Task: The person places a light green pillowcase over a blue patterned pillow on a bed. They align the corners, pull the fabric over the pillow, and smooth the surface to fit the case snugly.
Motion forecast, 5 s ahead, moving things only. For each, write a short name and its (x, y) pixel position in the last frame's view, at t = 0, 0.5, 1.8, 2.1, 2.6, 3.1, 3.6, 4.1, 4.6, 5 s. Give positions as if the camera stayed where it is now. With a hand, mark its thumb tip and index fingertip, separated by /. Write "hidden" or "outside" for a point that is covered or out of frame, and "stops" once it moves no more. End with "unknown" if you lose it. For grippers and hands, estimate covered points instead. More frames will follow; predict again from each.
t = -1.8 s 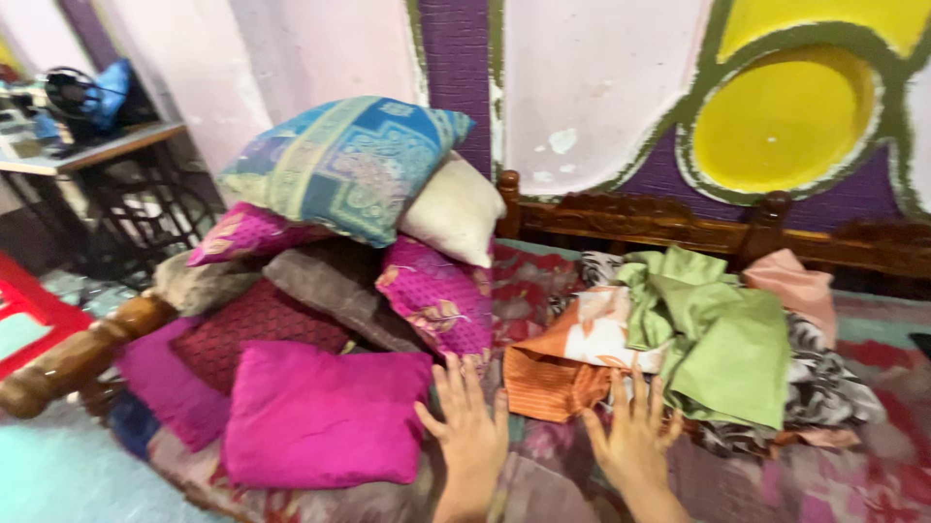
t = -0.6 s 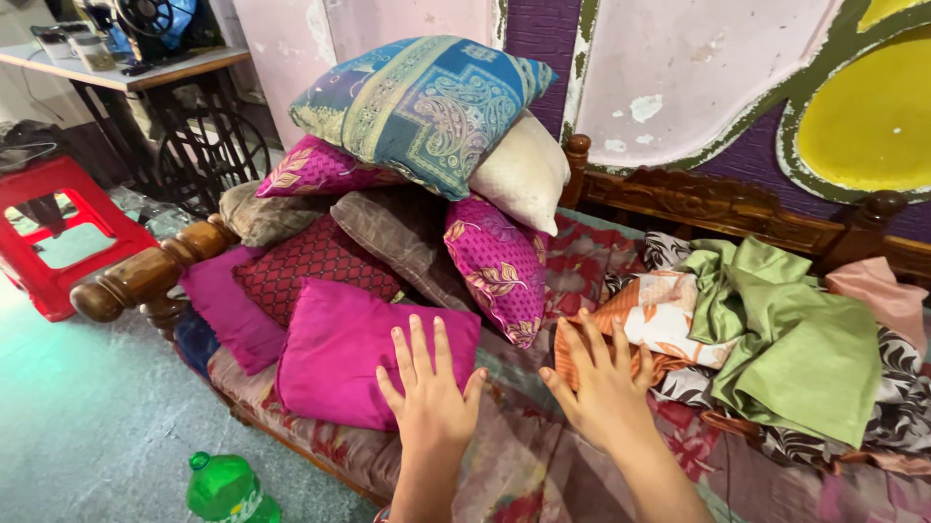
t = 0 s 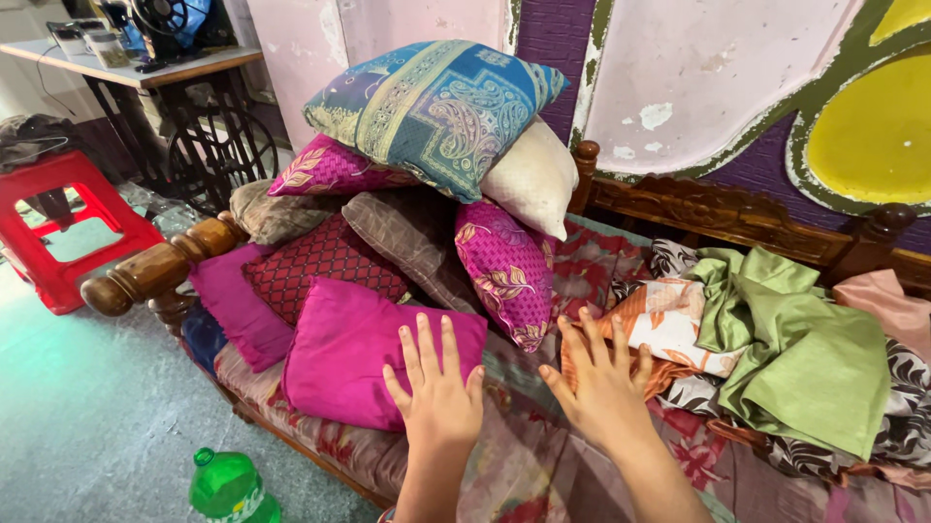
blue patterned pillow: (433, 110) (433, 110) (428, 109) (428, 104) (475, 171) (583, 359) (677, 412) (809, 498) (809, 510) outside
left hand: (479, 369)/(440, 319) (484, 371)/(440, 319) (467, 195)/(446, 210) (465, 179)/(461, 183) (529, 314)/(537, 310) (514, 397)/(521, 394) (570, 402)/(570, 377) (638, 511)/outside (683, 451)/(667, 436) (664, 473)/(659, 480)
right hand: (543, 369)/(565, 320) (549, 370)/(573, 319) (626, 391)/(664, 351) (627, 394)/(665, 354) (648, 379)/(624, 365) (671, 421)/(651, 408) (798, 468)/(818, 428) (807, 452)/(853, 423) (760, 472)/(779, 431) (761, 442)/(783, 417)

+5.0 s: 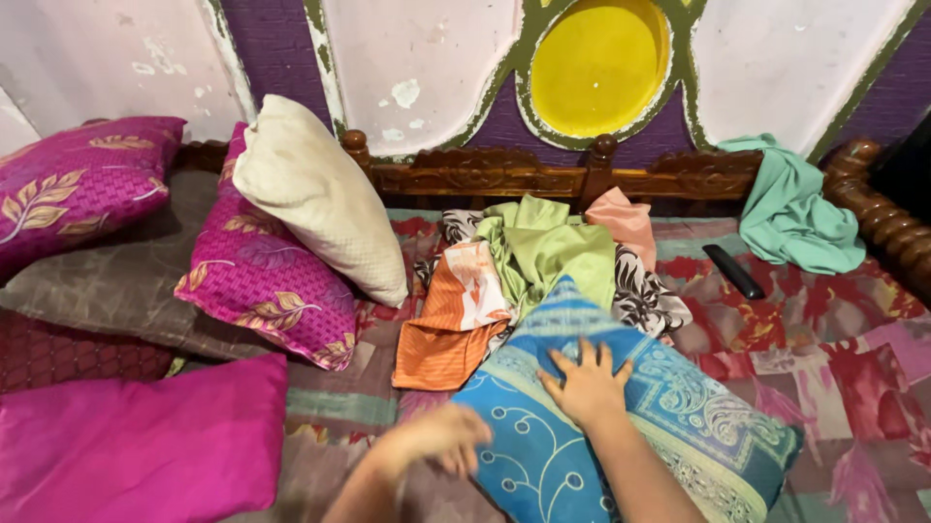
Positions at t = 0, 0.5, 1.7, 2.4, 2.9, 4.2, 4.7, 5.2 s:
blue patterned pillow: (618, 418) (615, 396) (616, 407) stops
cream pillow: (320, 196) (320, 196) (370, 153) (258, 125) (216, 151) stops
light green pillowcase: (521, 222) (521, 222) (521, 222) (521, 222) (521, 222) (521, 222) (521, 222) (530, 184)
light green pillowcase: (570, 259) (570, 259) (570, 259) (570, 259) (570, 259) (421, 219) (380, 292) (380, 292)
orange and white leaf-print pillowcase: (454, 312) (448, 298) (449, 268) (449, 268) (449, 268) (449, 268) (470, 212) (501, 221)
left hand: (482, 434)/(484, 440) (507, 374)/(532, 352) (407, 200)/(343, 198) (223, 132)/(212, 125) (351, 224)/(333, 219) (381, 215)/(345, 179) (487, 265)/(489, 258) (500, 181)/(504, 178)
right hand: (541, 373)/(554, 343) (569, 405)/(568, 393) (596, 359)/(608, 329) (567, 372)/(574, 343) stops

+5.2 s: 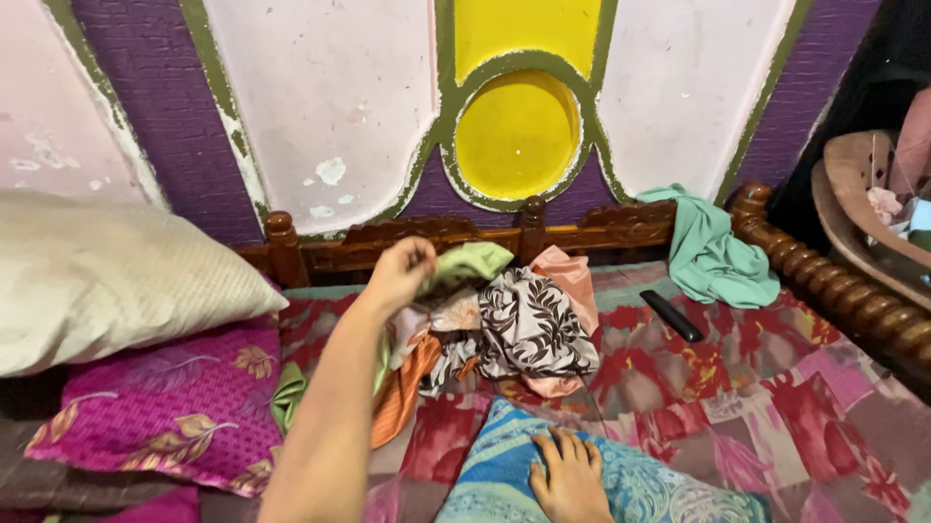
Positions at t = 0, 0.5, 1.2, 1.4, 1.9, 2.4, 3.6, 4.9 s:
blue patterned pillow: (582, 477) (582, 477) (582, 477) (582, 477) (582, 477) (582, 477) (678, 494) outside
light green pillowcase: (463, 267) (442, 401) (399, 422) (392, 425) (386, 468) (327, 457) (447, 354) (392, 512)
light green pillowcase: (294, 395) (294, 395) (294, 395) (294, 395) (262, 488) (213, 488) (355, 363) (355, 363)
left hand: (431, 268)/(434, 264) (430, 511)/(417, 473) (285, 512)/(284, 508) (337, 465)/(333, 441) (433, 504)/(405, 472) (380, 473)/(354, 442) (483, 431)/(486, 416) outside
right hand: (534, 468)/(537, 433) (537, 479)/(544, 446) (538, 482)/(549, 445) (538, 479)/(550, 444) outside/(530, 514) outside (619, 435)/(626, 402) (460, 521)/(479, 465)

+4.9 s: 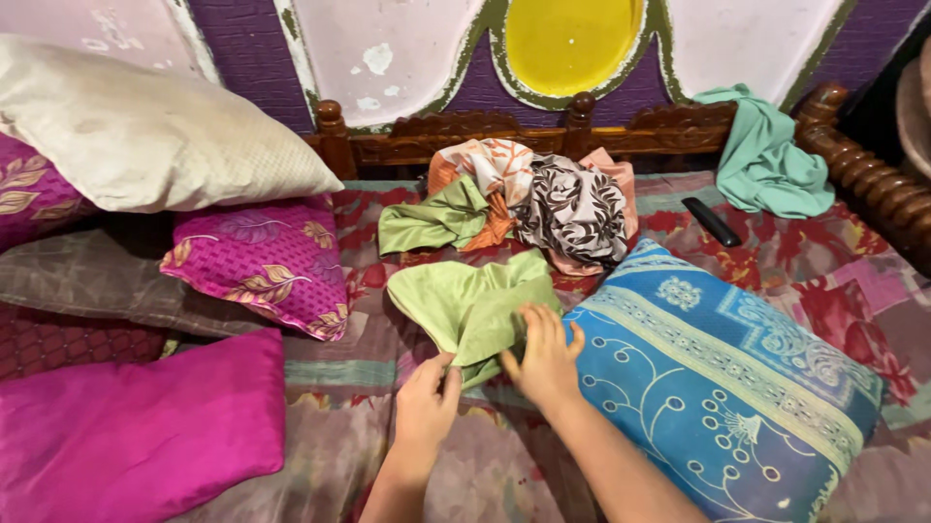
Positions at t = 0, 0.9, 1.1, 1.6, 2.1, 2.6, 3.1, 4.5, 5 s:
blue patterned pillow: (713, 385) (713, 385) (713, 385) (713, 385) (713, 385) (713, 385) (709, 374) (706, 433) (661, 431)
light green pillowcase: (473, 305) (422, 342) (425, 352) (434, 337) (459, 303) (476, 256) (463, 295) stops
left hand: (453, 370)/(447, 356) (325, 369)/(330, 363) (352, 376)/(339, 363) (303, 383)/(295, 368) (348, 265)/(361, 250) (370, 314)/(370, 295) (431, 381)/(423, 371) (440, 382)/(437, 366) (438, 350)/(453, 324)
right hand: (506, 355)/(526, 311) (494, 359)/(504, 357) (482, 369)/(492, 355) (558, 336)/(558, 330) (597, 256)/(580, 233) (614, 273)/(609, 256) (597, 377)/(596, 339) (603, 369)/(623, 349) (554, 376)/(566, 351)

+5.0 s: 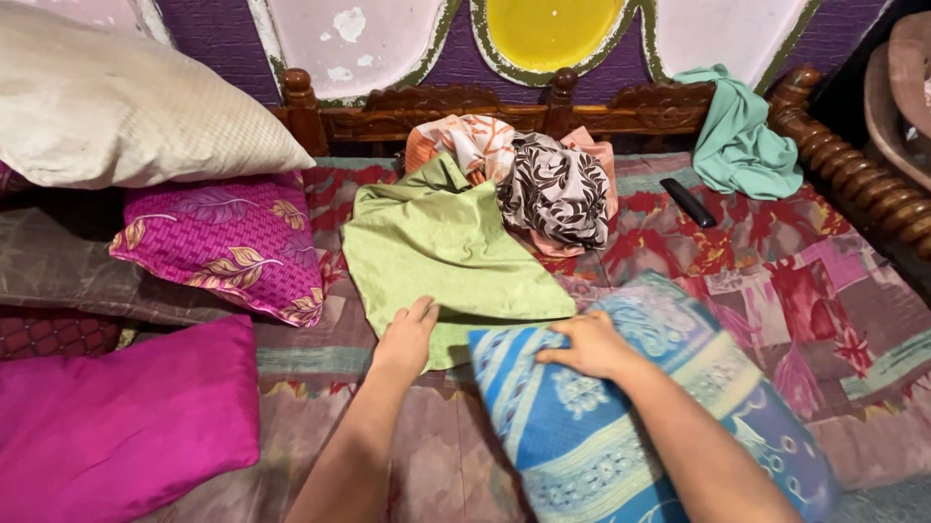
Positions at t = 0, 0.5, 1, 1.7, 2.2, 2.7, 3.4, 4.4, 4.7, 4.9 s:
blue patterned pillow: (647, 414) (602, 393) (605, 398) (590, 381) (588, 385) (592, 381) (564, 368) (596, 393) (574, 406) (564, 398)
light green pillowcase: (444, 273) (432, 261) (438, 271) (433, 263) (431, 259) (425, 259) (429, 261) (440, 257) (472, 280) (481, 281)
left hand: (418, 336)/(434, 309) (421, 367)/(447, 326) (427, 364)/(421, 360) (421, 366)/(418, 357) (424, 365)/(421, 359) (433, 367)/(428, 362) (431, 376)/(427, 363) (556, 230)/(554, 229) (585, 301)/(585, 295) (528, 307)/(531, 301)
right hand: (539, 361)/(551, 335) (545, 283)/(572, 276) (537, 294)/(559, 274) (485, 392)/(449, 369) (462, 365)/(446, 334) (443, 365)/(437, 337) (621, 284)/(630, 304) (557, 340)/(575, 308) (574, 332)/(592, 310) (606, 316)/(624, 318)

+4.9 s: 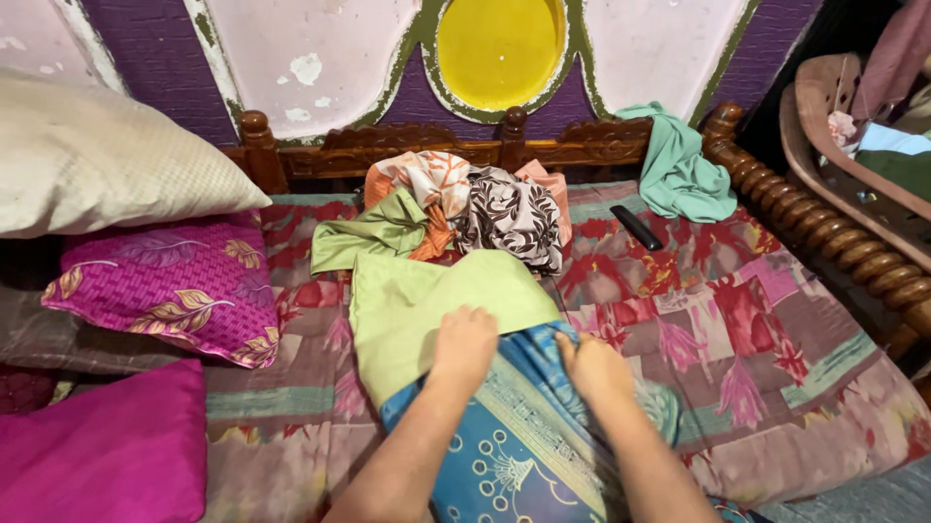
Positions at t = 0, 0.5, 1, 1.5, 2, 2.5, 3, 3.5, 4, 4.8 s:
blue patterned pillow: (524, 424) (505, 429) (526, 432) (545, 423) (551, 424) (547, 428) (529, 436) (596, 371) (580, 395) (563, 385)
light green pillowcase: (436, 312) (447, 312) (454, 309) (452, 311) (451, 318) (445, 325) (451, 322) (509, 258) (487, 293) (476, 291)
left hand: (484, 336)/(486, 329) (376, 385)/(364, 379) (396, 365)/(397, 360) (401, 379)/(389, 372) (429, 406)/(417, 415) (432, 416)/(423, 405) (437, 415)/(433, 408) (467, 405)/(465, 384) (409, 388)/(399, 374) (445, 384)/(443, 376)
right hand: (560, 339)/(578, 339) (574, 347)/(596, 342) (425, 449)/(471, 364) (474, 396)/(489, 362) (452, 398)/(466, 368) (437, 418)/(452, 393) (602, 369)/(617, 367) (629, 323)/(661, 322) (522, 387)/(536, 356) (567, 319)/(601, 297)

